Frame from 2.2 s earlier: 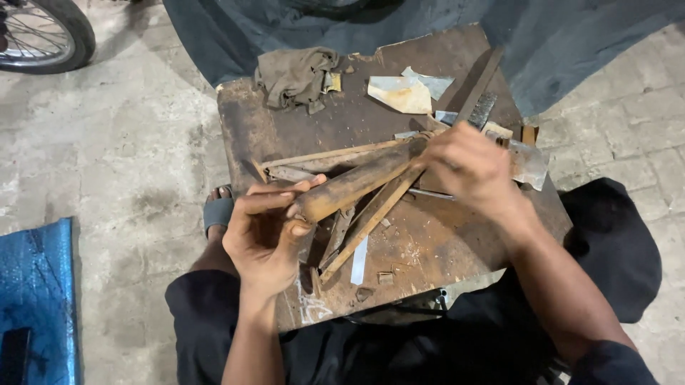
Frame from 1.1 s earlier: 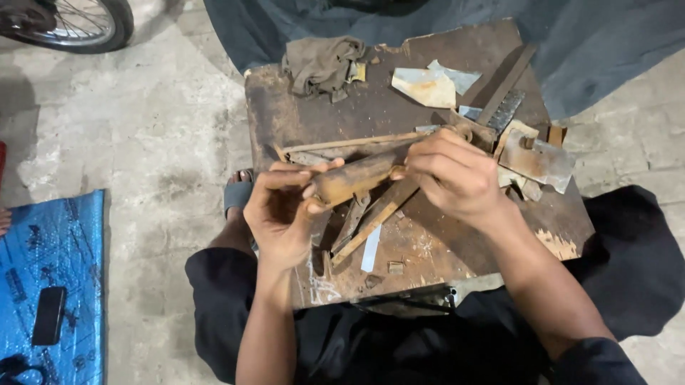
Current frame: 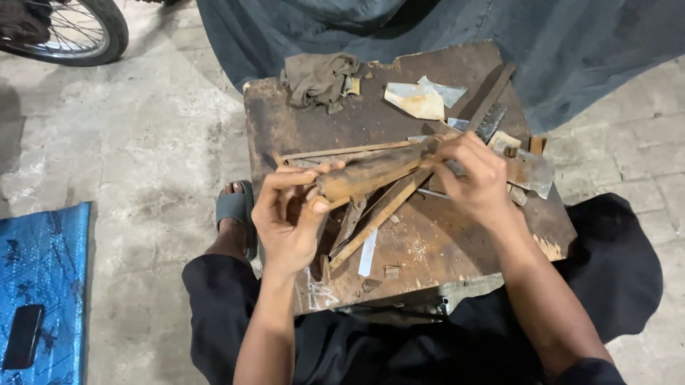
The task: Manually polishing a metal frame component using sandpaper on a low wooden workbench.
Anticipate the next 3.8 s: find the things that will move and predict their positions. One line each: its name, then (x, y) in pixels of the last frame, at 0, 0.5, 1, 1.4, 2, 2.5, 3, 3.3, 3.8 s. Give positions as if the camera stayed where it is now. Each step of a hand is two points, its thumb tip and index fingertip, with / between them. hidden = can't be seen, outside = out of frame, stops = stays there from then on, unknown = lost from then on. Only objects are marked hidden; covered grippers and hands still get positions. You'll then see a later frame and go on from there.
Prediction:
small piece of sandpaper: (426, 163) (397, 176) (352, 185) (344, 175) (315, 145) (326, 155) (325, 178) (320, 177) hidden
right hand: (429, 157)/(436, 159) (397, 168)/(404, 165) (348, 182)/(360, 174) (337, 179)/(341, 174) (313, 147)/(311, 154) (323, 158)/(323, 164) (328, 177)/(324, 177) (325, 171)/(321, 170) (321, 183)/(319, 185)

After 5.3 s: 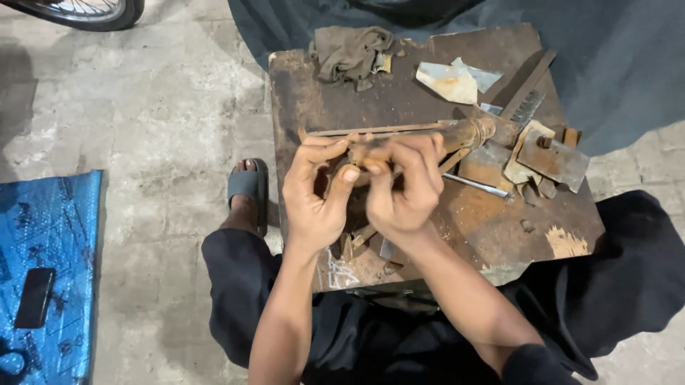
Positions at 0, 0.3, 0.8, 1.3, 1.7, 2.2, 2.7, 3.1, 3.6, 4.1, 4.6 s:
small piece of sandpaper: (367, 158) (383, 155) (353, 155) (359, 148) (356, 145) (368, 152) (392, 140) (433, 141) (443, 143) (452, 144) (461, 145)
left hand: (356, 167)/(348, 148) (352, 164)/(345, 146) (350, 160)/(343, 142) (350, 162)/(341, 146) (349, 163)/(340, 144) (350, 164)/(339, 145) (352, 168)/(343, 151) (362, 170)/(352, 148) (369, 177)/(358, 156) (369, 176)/(356, 154) (376, 176)/(361, 155)
right hand: (367, 159)/(370, 153) (377, 155)/(385, 152) (352, 153)/(361, 151) (359, 138)/(371, 140) (348, 143)/(356, 146) (366, 146)/(372, 151) (390, 134)/(392, 142) (422, 138)/(428, 146) (464, 121)/(465, 126) (470, 129)/(468, 131) (454, 149)/(460, 149)

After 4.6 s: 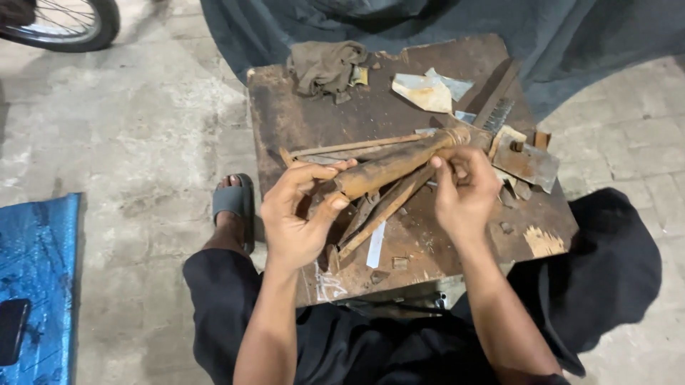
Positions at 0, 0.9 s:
right hand: (435, 159)/(440, 159) (422, 161)/(427, 165)

